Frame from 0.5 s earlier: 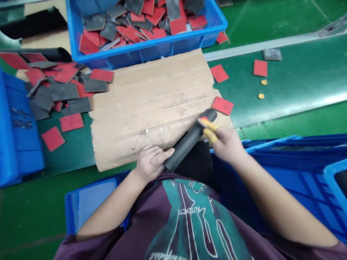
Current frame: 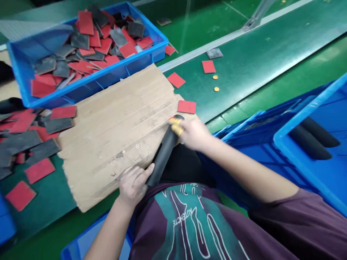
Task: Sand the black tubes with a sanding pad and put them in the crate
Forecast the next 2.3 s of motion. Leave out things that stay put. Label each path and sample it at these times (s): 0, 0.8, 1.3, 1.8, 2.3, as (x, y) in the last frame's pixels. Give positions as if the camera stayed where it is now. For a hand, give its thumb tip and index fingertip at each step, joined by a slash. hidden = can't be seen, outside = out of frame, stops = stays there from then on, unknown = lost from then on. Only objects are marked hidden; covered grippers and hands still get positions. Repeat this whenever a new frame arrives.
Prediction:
black tube: (164, 152) (159, 166) (175, 169) (169, 172) (227, 173)
red and grey sanding pad: (172, 121) (208, 115) (207, 116) (206, 117) (302, 119)
right hand: (173, 126)/(168, 122) (196, 135)/(195, 96) unknown

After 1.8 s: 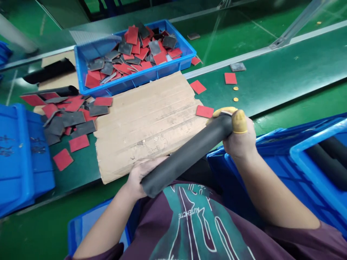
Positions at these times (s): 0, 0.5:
black tube: (187, 155) (238, 160)
red and grey sanding pad: (227, 115) (311, 125)
right hand: (236, 112)/(215, 120) (336, 126)/(278, 122)

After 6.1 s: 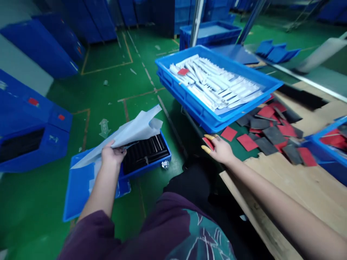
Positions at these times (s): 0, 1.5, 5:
red and grey sanding pad: (208, 142) (311, 160) hidden
white foam sheet: (124, 135) (263, 22) hidden
bunch of black tubes: (144, 152) (144, 152) (143, 143)
left hand: (113, 138)/(115, 137) (208, 62)/(209, 55) (137, 148)/(132, 147)
right hand: (202, 146)/(203, 137) (339, 146)/(309, 146) unknown

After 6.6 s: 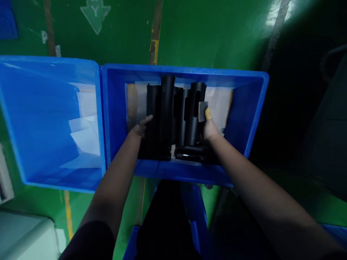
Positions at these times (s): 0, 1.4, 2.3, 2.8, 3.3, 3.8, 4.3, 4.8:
bunch of black tubes: (176, 116) (164, 126) hidden hidden hidden hidden hidden hidden
left hand: (153, 114)/(160, 118) (112, 125)/(148, 122) unknown

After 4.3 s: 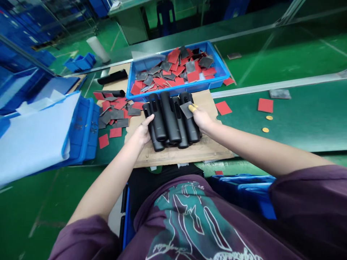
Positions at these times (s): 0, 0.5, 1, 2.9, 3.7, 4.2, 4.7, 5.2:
red and grey sanding pad: (187, 110) (188, 109) (203, 114) (206, 107) (205, 105) (198, 110) (197, 108) (213, 118)
bunch of black tubes: (171, 121) (168, 123) (166, 121) (183, 120) (182, 126) (168, 121) (166, 118) (166, 118)
black tube: (170, 118) (167, 121) (165, 121) hidden hidden (166, 122) (165, 118) (164, 120)
left hand: (155, 115)/(158, 115) (145, 116)/(147, 119) unknown
right hand: (188, 107)/(185, 104) (190, 106)/(186, 110) (201, 110)/(201, 115) (196, 112)/(204, 115) (202, 105)/(198, 112) (195, 110)/(194, 109) (194, 109)/(192, 108) (222, 115)/(209, 112)

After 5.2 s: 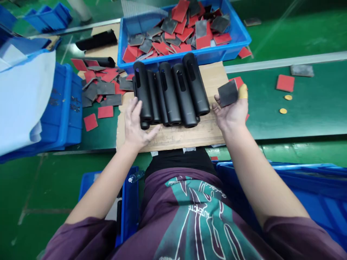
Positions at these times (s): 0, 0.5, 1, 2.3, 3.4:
red and grey sanding pad: (228, 93) (212, 125) (205, 122) (202, 136) (203, 122)
black tube: (169, 92) (172, 91) (170, 109) (175, 138) (173, 137)
left hand: (161, 127)/(144, 100) (167, 119)/(182, 110) (163, 137)/(176, 129) (187, 141)/(187, 127) (188, 140)/(187, 123)
right hand: (242, 88)/(224, 87) (221, 122)/(213, 117) (211, 118)/(207, 114) (198, 143)/(199, 130) (196, 131)/(195, 125)

